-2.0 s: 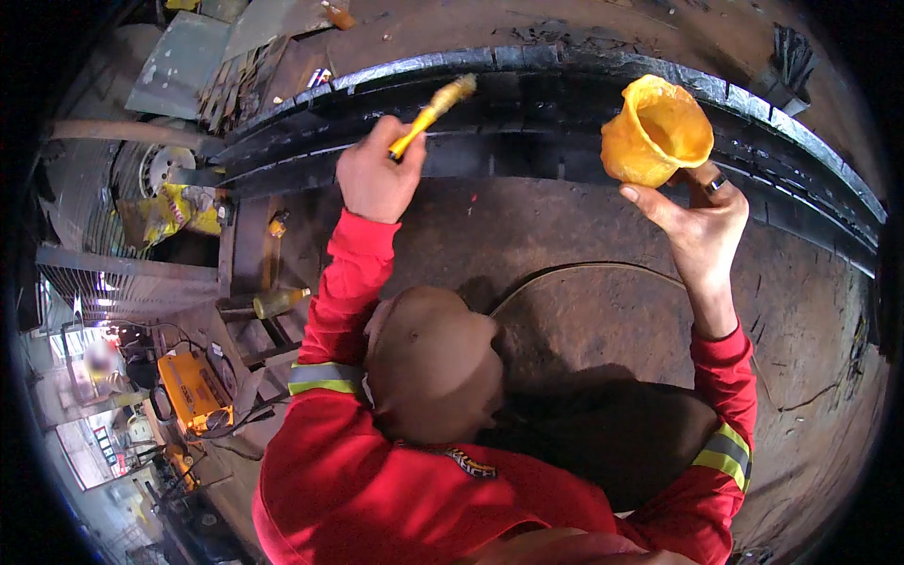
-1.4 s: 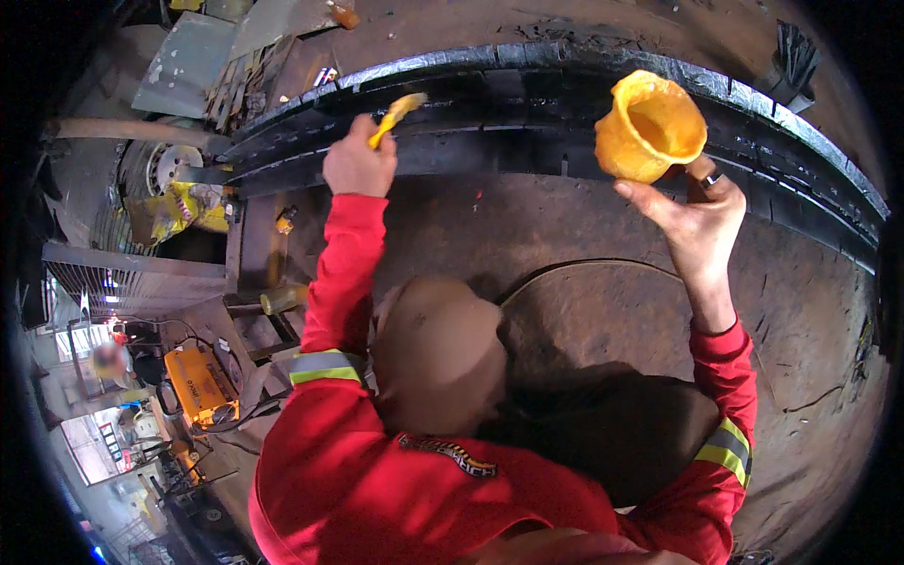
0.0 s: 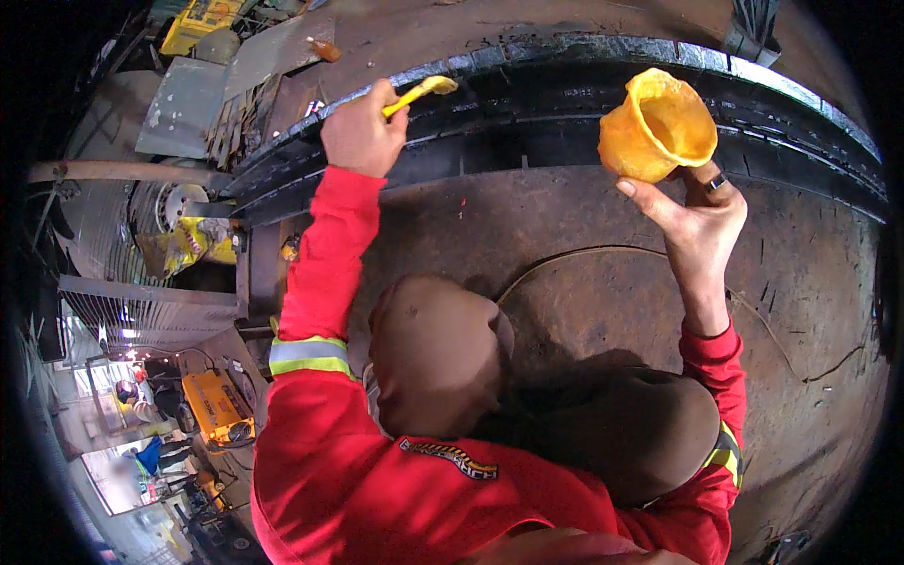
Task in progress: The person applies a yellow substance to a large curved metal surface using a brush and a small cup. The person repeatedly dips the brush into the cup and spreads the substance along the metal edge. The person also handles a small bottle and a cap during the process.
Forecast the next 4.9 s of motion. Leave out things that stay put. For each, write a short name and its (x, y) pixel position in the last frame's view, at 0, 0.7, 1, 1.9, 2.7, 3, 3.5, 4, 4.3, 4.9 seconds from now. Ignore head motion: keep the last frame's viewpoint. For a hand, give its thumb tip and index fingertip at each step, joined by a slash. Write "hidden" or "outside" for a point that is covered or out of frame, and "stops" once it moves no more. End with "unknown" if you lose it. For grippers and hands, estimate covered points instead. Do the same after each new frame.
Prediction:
yellow paintbrush: (417, 93) (445, 111) (422, 109) (343, 127) (297, 165) (242, 152) (371, 134) (372, 143) (359, 129) (273, 99)
small yellow-orange cup: (657, 127) (646, 126) (657, 130) (637, 92) (455, 64) (437, 106) (433, 139) (445, 128) stops
left hand: (404, 104)/(390, 101) (433, 121)/(424, 115) (417, 129)/(402, 133) (339, 144)/(325, 150) (293, 175)/(287, 183) (235, 179)/(229, 172) (360, 146)/(357, 122) (340, 156)/(345, 151) (321, 159)/(330, 157) (261, 142)/(265, 138)
right hand: (628, 188)/(656, 140) (617, 187)/(646, 138) (627, 188)/(656, 142) (619, 148)/(639, 106) (466, 117)/(469, 79) (447, 150)/(452, 99) (458, 175)/(449, 114) (462, 163)/(466, 106) (464, 165)/(477, 111) (453, 162)/(474, 114)

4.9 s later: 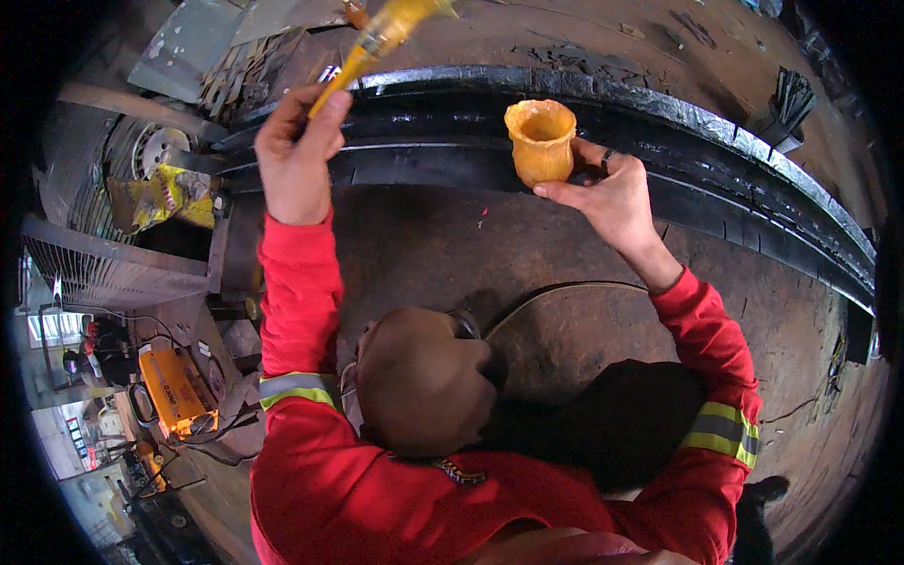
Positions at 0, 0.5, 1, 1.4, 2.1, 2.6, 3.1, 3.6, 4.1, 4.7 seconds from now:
yellow paintbrush: (367, 49) (284, 97) (325, 134) (289, 116) (333, 149) (323, 136) (350, 136) (347, 141) (331, 141) (337, 145)
left hand: (334, 97)/(338, 94) (267, 147)/(268, 139) (314, 144)/(300, 150) (276, 130)/(264, 137) (332, 169)/(319, 170) (320, 159)/(310, 156) (350, 150)/(336, 149) (339, 161)/(330, 161) (326, 158)/(313, 158) (328, 162)/(314, 157)

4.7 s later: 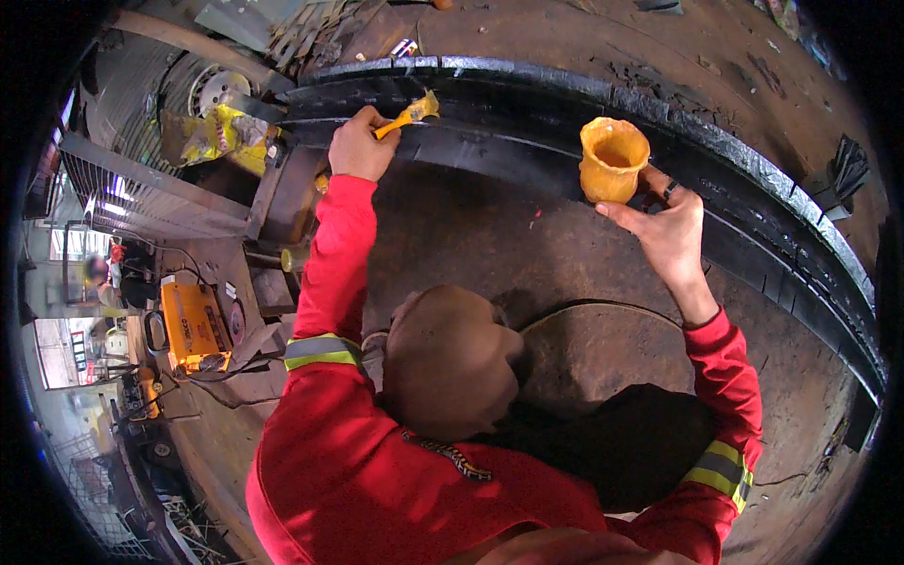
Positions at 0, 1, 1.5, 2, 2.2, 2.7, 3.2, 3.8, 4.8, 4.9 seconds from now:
yellow paintbrush: (407, 117) (393, 103) (408, 85) (383, 88) (376, 91) (378, 88) (388, 113) (376, 94) (368, 88) (363, 87)
left hand: (395, 132)/(381, 124) (383, 117)/(371, 116) (395, 102)/(382, 99) (371, 103)/(360, 96) (365, 107)/(351, 100) (363, 102)/(357, 93) (374, 121)/(364, 111) (369, 114)/(353, 117) (341, 96)/(347, 112) (331, 100)/(341, 115)

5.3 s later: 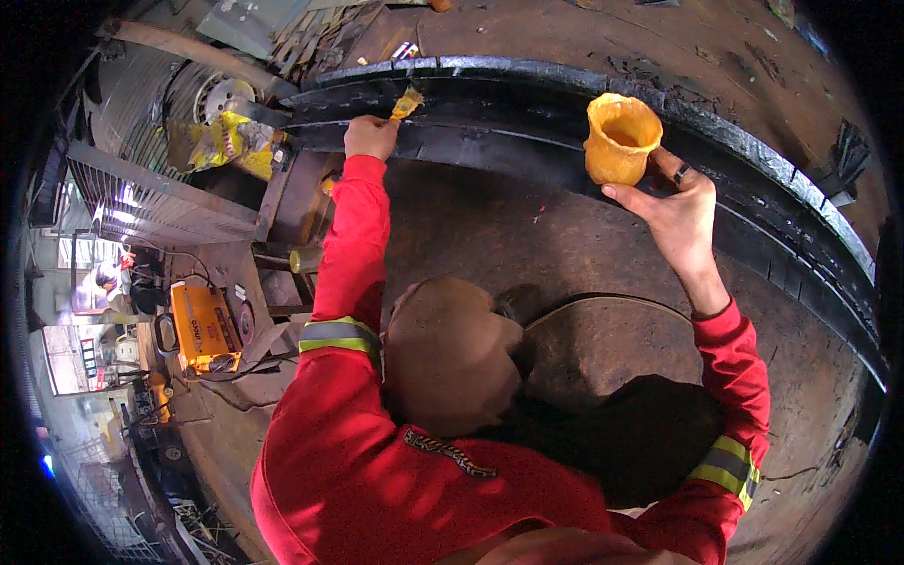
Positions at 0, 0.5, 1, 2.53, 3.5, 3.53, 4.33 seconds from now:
yellow paintbrush: (404, 107) (484, 115) (434, 116) hidden outside outside outside
small yellow-orange cup: (621, 140) (674, 134) (778, 139) (718, 4) outside outside outside
left hand: (393, 121)/(380, 123) (484, 129)/(468, 131) (428, 130)/(414, 137) unknown
right hand: (611, 190)/(635, 146) (657, 182)/(678, 141) (755, 171)/(772, 151) (720, 24)/(744, 6) outside outside outside

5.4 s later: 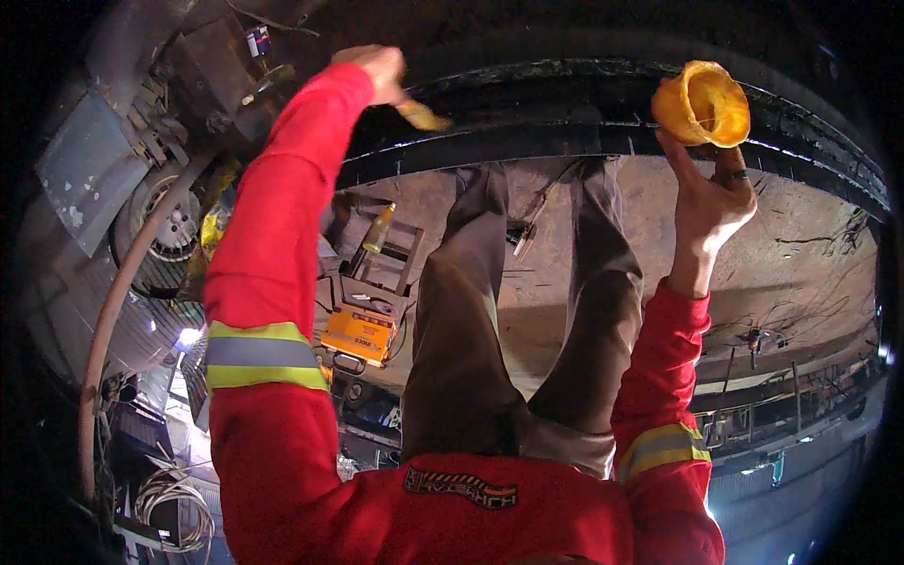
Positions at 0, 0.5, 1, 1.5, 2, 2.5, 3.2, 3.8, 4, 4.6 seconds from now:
yellow paintbrush: (414, 112) (483, 97) (400, 120) (464, 103) (406, 117) (523, 96) (494, 99) (583, 101) (559, 79) (597, 105)
small yellow-orange cup: (701, 106) (699, 115) (674, 104) (669, 107) (710, 123) (721, 123) (721, 126) (732, 138) (730, 145) (739, 142)
left hand: (406, 100)/(390, 86) (456, 90)/(436, 72) (383, 106)/(385, 97) (455, 93)/(443, 83) (405, 98)/(396, 78) (506, 85)/(483, 67) (494, 85)/(477, 69) (570, 85)/(568, 70) (539, 75)/(525, 60) (585, 105)/(565, 87)
right hand: (660, 140)/(700, 117) (664, 145)/(705, 123) (647, 138)/(681, 117) (638, 147)/(679, 117) (677, 156)/(713, 132) (685, 160)/(724, 133) (692, 159)/(728, 134) (702, 170)/(737, 144) (702, 176)/(736, 149) (713, 170)/(745, 147)

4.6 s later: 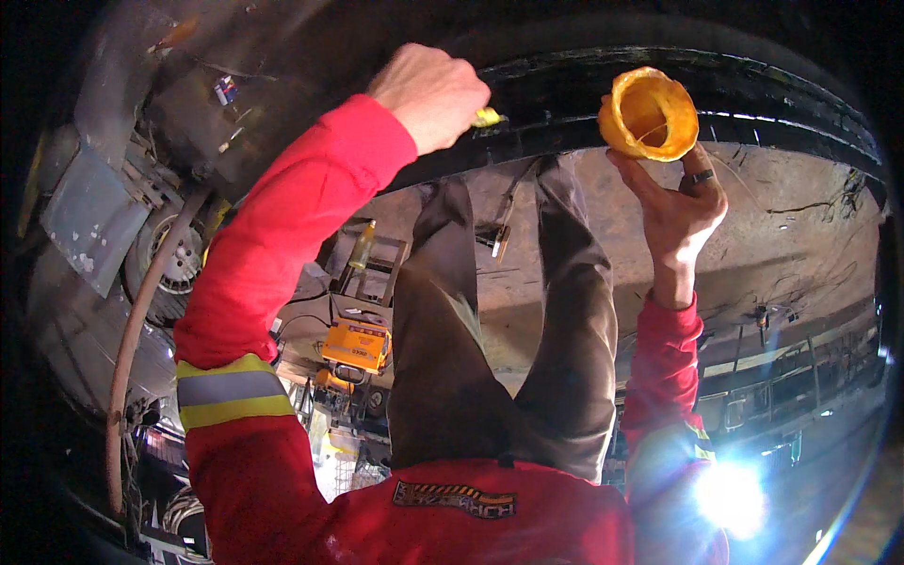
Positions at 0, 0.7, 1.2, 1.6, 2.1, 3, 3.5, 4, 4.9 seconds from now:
yellow paintbrush: (484, 117) (487, 115) (433, 129) (435, 135) (470, 114) (314, 178) (316, 175) (192, 260) (246, 236)
small yellow-orange cup: (648, 116) (645, 108) (618, 101) (607, 93) (623, 97) (418, 142) (382, 142) (323, 185) (324, 176)
left hand: (471, 121)/(448, 109) (474, 109)/(465, 100) (415, 131)/(400, 124) (414, 139)/(398, 131) (454, 105)/(455, 97) (296, 179)/(308, 171) (306, 175)/(300, 170) (181, 267)/(169, 257) (232, 263)/(223, 247)
right hand: (618, 156)/(658, 120) (618, 152)/(660, 113) (592, 144)/(632, 104) (579, 143)/(614, 103) (593, 142)/(627, 107) (408, 187)/(427, 150) (384, 184)/(387, 145) (345, 210)/(329, 160) (354, 209)/(331, 153)

